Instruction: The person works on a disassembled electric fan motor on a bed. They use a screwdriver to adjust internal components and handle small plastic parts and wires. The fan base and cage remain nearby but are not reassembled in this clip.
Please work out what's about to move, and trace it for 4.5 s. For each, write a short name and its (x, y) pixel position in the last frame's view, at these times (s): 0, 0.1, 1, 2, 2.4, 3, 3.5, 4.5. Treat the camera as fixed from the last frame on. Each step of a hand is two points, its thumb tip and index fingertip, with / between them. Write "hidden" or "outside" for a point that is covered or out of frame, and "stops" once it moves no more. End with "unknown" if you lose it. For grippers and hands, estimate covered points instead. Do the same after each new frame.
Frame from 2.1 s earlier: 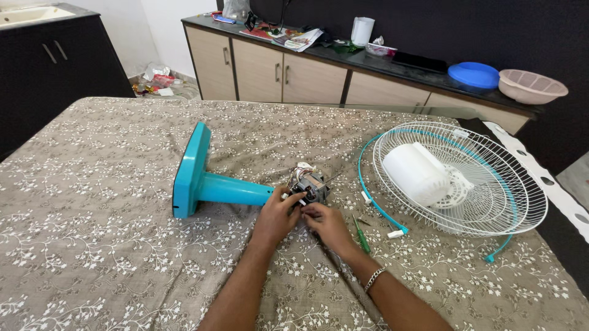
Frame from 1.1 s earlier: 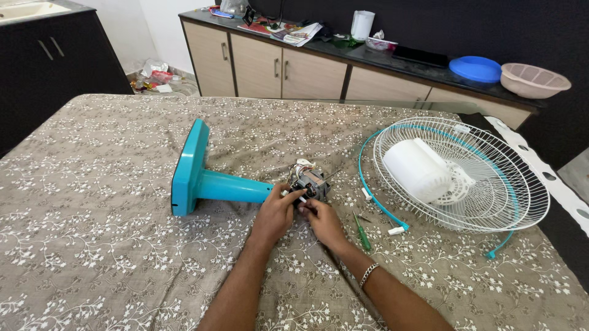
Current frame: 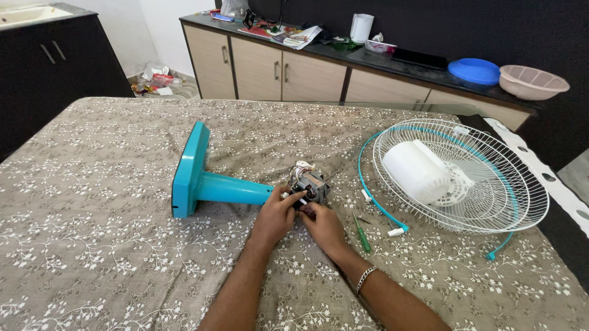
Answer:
green screwdriver: (362, 235) (362, 235) (362, 235) (348, 218) (311, 223) (326, 219) (321, 221) (320, 222)
left hand: (290, 208)/(303, 191) (291, 208)/(304, 191) (291, 209)/(303, 191) (305, 199)/(293, 182) (300, 204)/(299, 179) (298, 204)/(303, 193) stops
right hand: (301, 214)/(303, 210) (300, 214)/(303, 209) (298, 214)/(304, 211) (348, 223)/(353, 220) (313, 221)/(316, 226) (317, 223)/(319, 217) (315, 217)/(319, 215) (311, 222)/(318, 217)

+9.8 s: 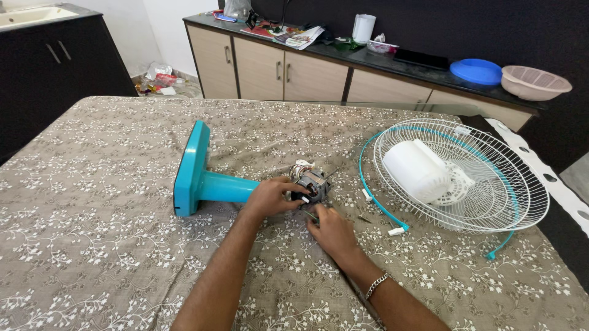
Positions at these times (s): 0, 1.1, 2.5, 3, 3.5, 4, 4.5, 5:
green screwdriver: (315, 220) (316, 218) (340, 208) (344, 220) (339, 229) stops
left hand: (301, 206)/(306, 193) (300, 206)/(306, 192) (307, 209)/(300, 185) (302, 201)/(301, 183) (286, 203)/(286, 180) (284, 206)/(289, 186) (289, 206)/(293, 193) (280, 204)/(277, 184)
right hand: (307, 220)/(315, 216) (310, 217)/(315, 217) (335, 208)/(340, 202) (337, 215)/(343, 202) (346, 196)/(350, 196) (333, 202)/(339, 203) (323, 209)/(327, 203) (327, 207)/(329, 207)

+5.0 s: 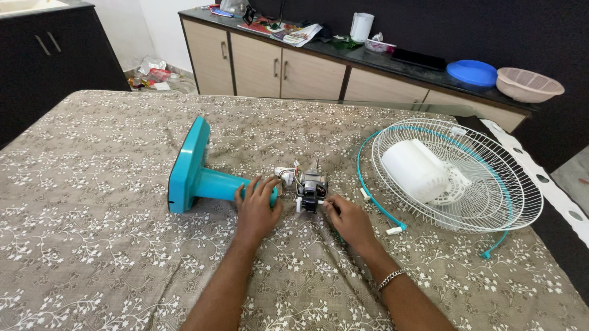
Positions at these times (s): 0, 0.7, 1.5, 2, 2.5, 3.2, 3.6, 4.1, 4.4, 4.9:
small white plastic knob: (364, 194) (364, 194) (364, 194) (364, 194) (364, 194) (364, 194) (365, 192) (350, 183) (337, 193) (330, 199)
left hand: (279, 202)/(276, 182) (279, 206)/(279, 190) (292, 212)/(294, 196) (241, 188)/(216, 195) (243, 187)/(212, 192) (321, 210)/(317, 196) (321, 207)/(317, 198) (320, 208)/(317, 196) stops
right hand: (326, 206)/(328, 205) (325, 207)/(329, 208) (328, 205)/(329, 203) (327, 206)/(328, 204) (327, 205)/(327, 202) (360, 195)/(370, 188) (360, 196)/(368, 189) (352, 190)/(350, 187) (336, 194)/(336, 196) (335, 200)/(334, 200)

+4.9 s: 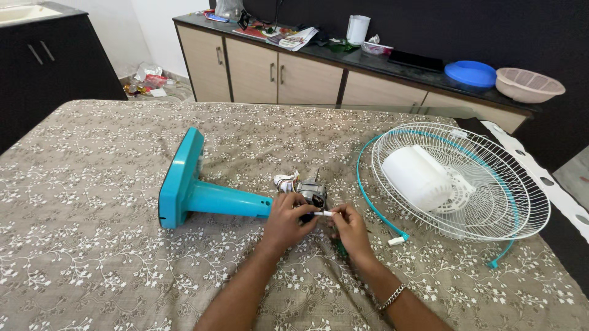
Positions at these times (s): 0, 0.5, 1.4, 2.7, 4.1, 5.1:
right hand: (334, 212)/(333, 212) (327, 218)/(328, 215) (332, 218)/(335, 218) (332, 219)/(330, 214) (332, 224)/(331, 211) (331, 227)/(330, 212)

